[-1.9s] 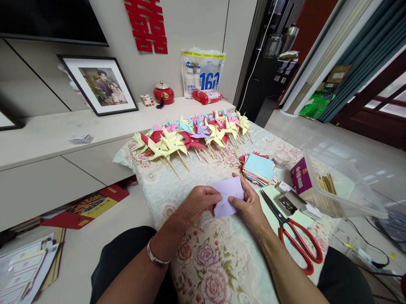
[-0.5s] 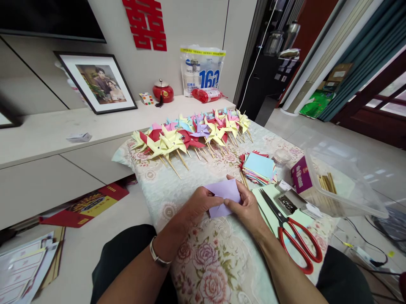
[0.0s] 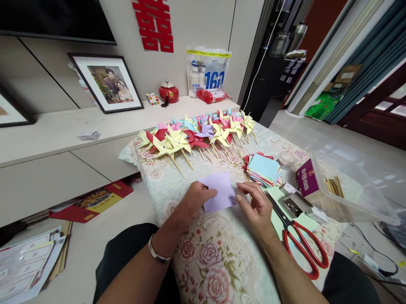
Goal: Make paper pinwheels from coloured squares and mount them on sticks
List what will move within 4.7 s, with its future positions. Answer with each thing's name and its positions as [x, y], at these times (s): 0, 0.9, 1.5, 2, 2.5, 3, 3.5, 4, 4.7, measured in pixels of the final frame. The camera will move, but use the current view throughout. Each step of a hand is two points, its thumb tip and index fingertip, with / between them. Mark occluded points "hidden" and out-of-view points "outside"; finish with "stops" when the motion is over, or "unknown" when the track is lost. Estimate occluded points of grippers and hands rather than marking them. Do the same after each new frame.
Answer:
purple paper pinwheel: [219, 192] [216, 188] [212, 186] [216, 184] [217, 186] [218, 189] stops
left hand: [219, 193]/[220, 192] [219, 190]/[218, 192] [213, 187]/[210, 192] [220, 188]/[213, 192] [219, 193]/[219, 194] [222, 197]/[222, 197] [223, 198]/[224, 197] stops
right hand: [237, 196]/[237, 185] [222, 206]/[217, 206] [227, 206]/[220, 199] [228, 202]/[220, 200] [224, 206]/[220, 208] [226, 203]/[227, 208] stops

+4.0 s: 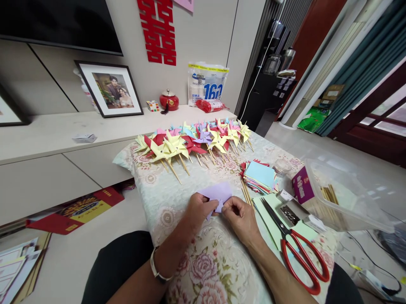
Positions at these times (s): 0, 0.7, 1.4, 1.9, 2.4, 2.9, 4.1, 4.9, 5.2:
purple paper pinwheel: [217, 195] [217, 197] [219, 202] [226, 216] [227, 218] [228, 219] [235, 199] [233, 201] [230, 198]
left hand: [221, 203]/[221, 204] [220, 207]/[222, 203] [219, 206]/[222, 204] [221, 218]/[226, 215] [220, 218]/[222, 217] [222, 219]/[225, 217] [236, 201]/[234, 198] [236, 202]/[234, 203] [231, 199]/[229, 199]
right hand: [225, 209]/[226, 215] [225, 211]/[227, 216] [234, 199]/[235, 196] [228, 211]/[227, 185] [227, 218]/[227, 185] [233, 222]/[226, 186] [236, 200]/[242, 177] [236, 201]/[236, 182] [240, 197]/[243, 180]

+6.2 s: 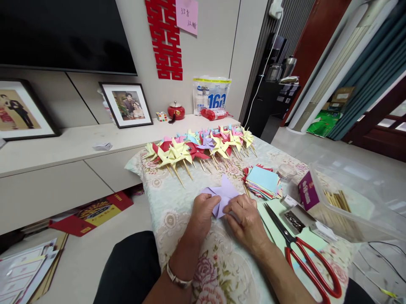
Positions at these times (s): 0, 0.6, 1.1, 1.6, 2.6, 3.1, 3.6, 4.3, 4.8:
purple paper pinwheel: [222, 196] [222, 196] [225, 197] [227, 199] [228, 201] [228, 201] [233, 213] [234, 216] [240, 203]
left hand: [223, 198]/[222, 202] [223, 198]/[223, 200] [226, 202]/[227, 202] [229, 203]/[230, 206] [232, 206]/[231, 207] [229, 206]/[230, 207] [232, 214]/[234, 213] [232, 219]/[236, 216] [231, 197]/[235, 198]
right hand: [228, 212]/[225, 214] [229, 212]/[224, 209] [232, 207]/[228, 211] [234, 205]/[235, 213] [233, 208]/[233, 217] [233, 207]/[235, 215] [236, 207]/[239, 185] [236, 215]/[239, 184] [242, 201]/[253, 180]

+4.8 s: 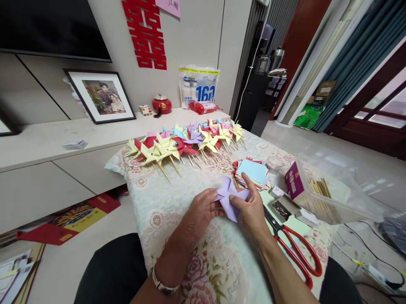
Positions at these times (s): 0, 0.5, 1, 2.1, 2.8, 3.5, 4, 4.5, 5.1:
purple paper pinwheel: [229, 198] [228, 194] [225, 195] [208, 190] [215, 192] [217, 196] [217, 196] [219, 196] [222, 201]
left hand: [219, 192]/[223, 192] [232, 197]/[236, 191] [231, 197]/[235, 196] [211, 191]/[211, 193] [220, 196]/[220, 200] [221, 200]/[219, 202] [222, 200]/[220, 202] [220, 198]/[221, 201] [224, 206]/[224, 210]
right hand: [230, 195]/[242, 174] [231, 192]/[243, 175] [227, 194]/[238, 177] [223, 204]/[215, 206] [225, 200]/[224, 207] [227, 202]/[226, 208] [227, 203]/[226, 208] [232, 192]/[234, 180] [225, 204]/[229, 178]

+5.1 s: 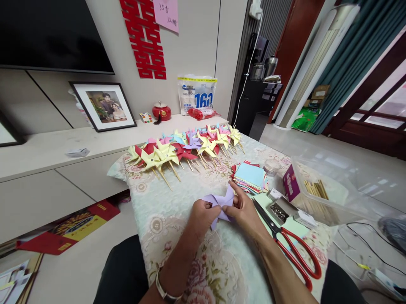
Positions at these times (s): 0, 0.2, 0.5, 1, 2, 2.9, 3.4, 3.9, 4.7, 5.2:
purple paper pinwheel: [220, 204] [221, 205] [220, 205] [219, 201] [218, 200] [226, 206] [235, 221] [237, 235] [234, 242] [224, 231]
left hand: [222, 209]/[222, 213] [223, 210]/[222, 214] [225, 209]/[224, 211] [222, 203]/[220, 207] [220, 201]/[221, 199] [227, 207]/[227, 207] [242, 225]/[246, 214] [243, 241]/[245, 233] [244, 248]/[244, 247] [224, 232]/[222, 240]
right hand: [223, 207]/[227, 182] [224, 209]/[228, 183] [224, 208]/[226, 183] [278, 203]/[278, 213] [283, 210]/[274, 213] [279, 207]/[278, 212] [241, 215]/[244, 221] [241, 220]/[243, 227] [238, 234]/[242, 234] [233, 246]/[243, 245]

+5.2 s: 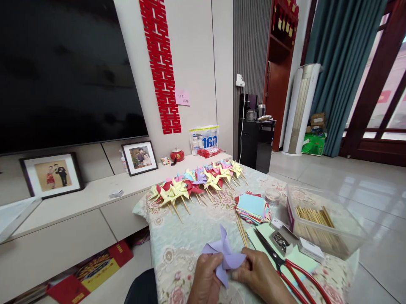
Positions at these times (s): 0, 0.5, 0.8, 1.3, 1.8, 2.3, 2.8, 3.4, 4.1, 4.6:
purple paper pinwheel: [225, 256] [225, 256] [223, 255] [223, 254] [221, 251] [220, 251] [222, 248] [228, 247] [228, 249] [230, 251]
left hand: [222, 253]/[222, 263] [222, 254]/[221, 265] [220, 252]/[218, 263] [221, 252]/[221, 259] [221, 248]/[220, 257] [222, 247]/[225, 248] [228, 251]/[228, 243] [232, 255]/[231, 253] [233, 256]/[232, 252] [232, 260]/[229, 260]
right hand: [236, 274]/[244, 273] [236, 268]/[239, 271] [238, 263]/[238, 272] [240, 268]/[238, 272] [240, 251]/[240, 259] [244, 248]/[242, 253] [236, 250]/[235, 259] [234, 253]/[233, 259] [236, 253]/[236, 262] [235, 256]/[236, 265]

